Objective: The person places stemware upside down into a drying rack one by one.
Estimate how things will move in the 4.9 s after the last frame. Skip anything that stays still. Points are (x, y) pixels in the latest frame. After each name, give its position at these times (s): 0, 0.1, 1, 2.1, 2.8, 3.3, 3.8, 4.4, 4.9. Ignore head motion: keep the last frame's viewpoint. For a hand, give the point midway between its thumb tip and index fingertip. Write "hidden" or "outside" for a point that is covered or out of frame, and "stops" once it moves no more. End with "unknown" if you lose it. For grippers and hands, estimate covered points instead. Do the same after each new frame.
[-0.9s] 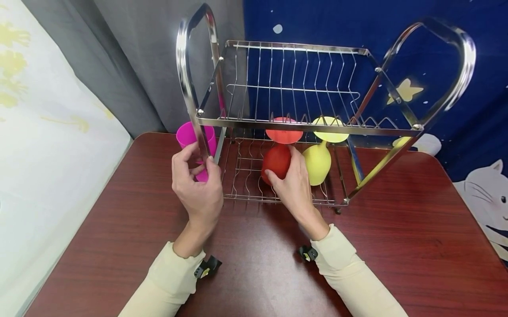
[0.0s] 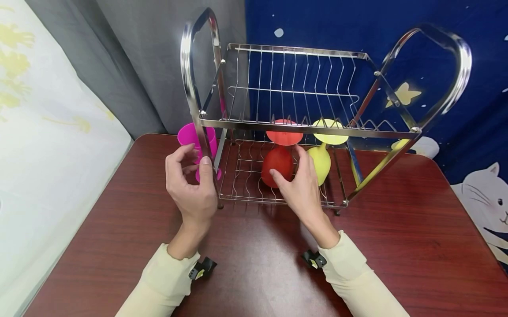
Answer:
left hand: (193, 152) (190, 151) (179, 153) (180, 150) (184, 149) (189, 146) (191, 144) stops
right hand: (280, 157) (281, 158) (291, 159) (314, 158) (332, 158) (345, 158) (353, 158) (368, 160) (375, 159)

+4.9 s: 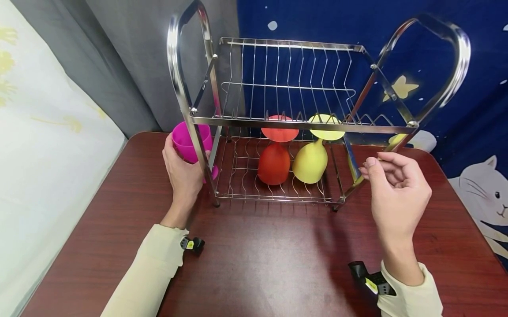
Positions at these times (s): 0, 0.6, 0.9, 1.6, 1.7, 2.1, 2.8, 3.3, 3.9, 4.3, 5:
magenta plastic goblet: (193, 150) (191, 151) (188, 152) (181, 152) (181, 152) (179, 154) (173, 159) (172, 166) (176, 178) (174, 183) (177, 194)
left hand: (187, 141) (184, 142) (181, 142) (174, 144) (174, 144) (172, 144) (160, 150) (159, 158) (162, 170) (157, 176) (160, 188)
right hand: (371, 155) (382, 157) (385, 156) (380, 152) stops

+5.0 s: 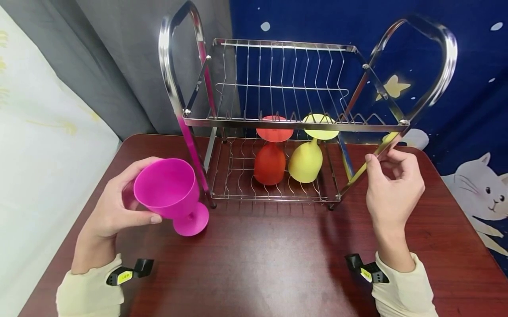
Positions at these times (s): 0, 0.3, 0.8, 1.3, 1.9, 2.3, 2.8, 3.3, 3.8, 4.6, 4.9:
magenta plastic goblet: (172, 196) (174, 196) (181, 193) (191, 193) (203, 192) (206, 191) (212, 189) (216, 188) (223, 189) (233, 188) (237, 189)
left hand: (155, 190) (156, 190) (164, 188) (175, 189) (188, 187) (189, 185) (197, 182) (201, 181) (209, 182) (224, 181) (229, 182)
right hand: (372, 151) (373, 152) (372, 151) (372, 151) (373, 151) (373, 151) (373, 151) (374, 150) (377, 150) (379, 150) (383, 150)

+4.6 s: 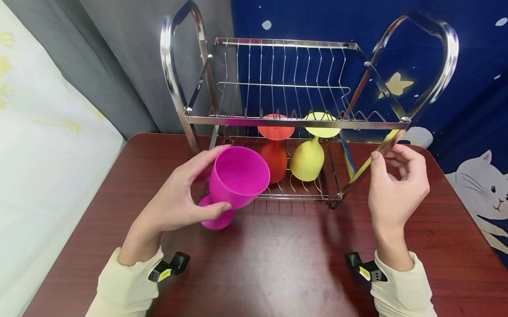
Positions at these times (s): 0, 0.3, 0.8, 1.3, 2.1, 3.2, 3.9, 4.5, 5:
magenta plastic goblet: (234, 186) (238, 187) (241, 187) (249, 189) (254, 195) (262, 199) (263, 198) (265, 198) (269, 199)
left hand: (226, 179) (230, 180) (235, 180) (245, 183) (260, 192) (268, 196) (269, 195) (272, 194) (269, 187)
right hand: (380, 147) (384, 148) (394, 153) (351, 163) (297, 181) (275, 189) (278, 188) (282, 188) (290, 183)

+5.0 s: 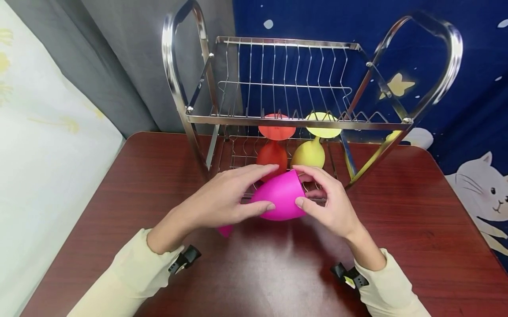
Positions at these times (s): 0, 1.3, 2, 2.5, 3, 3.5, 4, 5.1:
magenta plastic goblet: (271, 199) (285, 203) (287, 192) (284, 189) (279, 189) (277, 189) (274, 189) (267, 186)
left hand: (271, 187) (258, 181) (267, 190) (273, 188) (275, 189) (277, 191) (278, 189) (272, 191)
right hand: (291, 184) (308, 177) (310, 172) (307, 172) (302, 175) (299, 175) (296, 175) (323, 164)

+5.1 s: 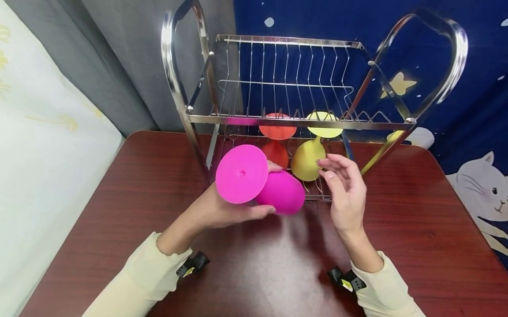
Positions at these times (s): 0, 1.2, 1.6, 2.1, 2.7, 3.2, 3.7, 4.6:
magenta plastic goblet: (268, 187) (257, 179) (257, 179) (257, 173) (254, 165) (250, 162) (249, 161) (247, 157)
left hand: (273, 192) (258, 178) (257, 178) (256, 173) (254, 169) (249, 164) (248, 162) (245, 160)
right hand: (324, 164) (384, 152) (382, 151) (380, 150) (380, 152) (378, 152) stops

